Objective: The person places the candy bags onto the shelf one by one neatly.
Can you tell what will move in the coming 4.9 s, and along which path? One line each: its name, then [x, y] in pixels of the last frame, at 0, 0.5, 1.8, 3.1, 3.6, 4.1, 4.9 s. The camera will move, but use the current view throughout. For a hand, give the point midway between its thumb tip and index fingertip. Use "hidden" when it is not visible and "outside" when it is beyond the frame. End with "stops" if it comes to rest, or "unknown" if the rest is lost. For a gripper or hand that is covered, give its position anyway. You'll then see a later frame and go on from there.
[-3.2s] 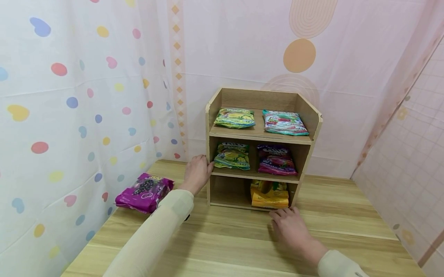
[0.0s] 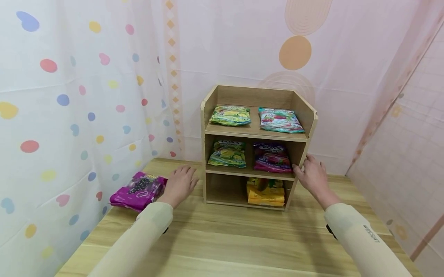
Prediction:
purple grape candy bag: [139, 190] [140, 190] [162, 201] [172, 213] [174, 216] [178, 223] [222, 206]
left hand: [187, 172] [149, 183] [142, 192] [151, 205] [151, 207] [160, 209] [200, 195]

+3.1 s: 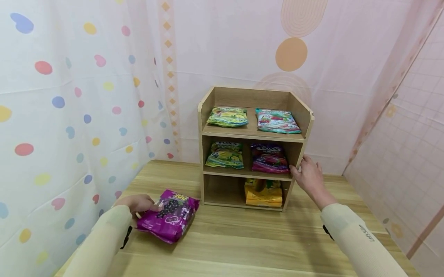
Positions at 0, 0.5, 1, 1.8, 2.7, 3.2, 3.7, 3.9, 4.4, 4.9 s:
purple grape candy bag: [169, 215] [172, 218] [176, 225] [220, 207] [223, 204] [224, 200] [225, 193] [225, 192] stops
left hand: [148, 207] [148, 209] [158, 211] [198, 197] [207, 208] [211, 210] [213, 196] [214, 197] [218, 216] [219, 212]

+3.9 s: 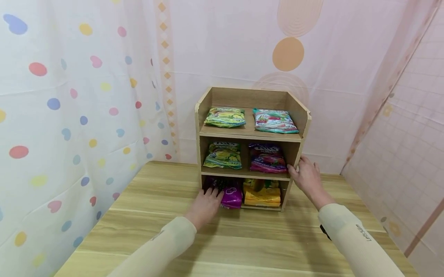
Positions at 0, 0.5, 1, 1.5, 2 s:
left hand: [212, 197] [216, 216] [218, 213] stops

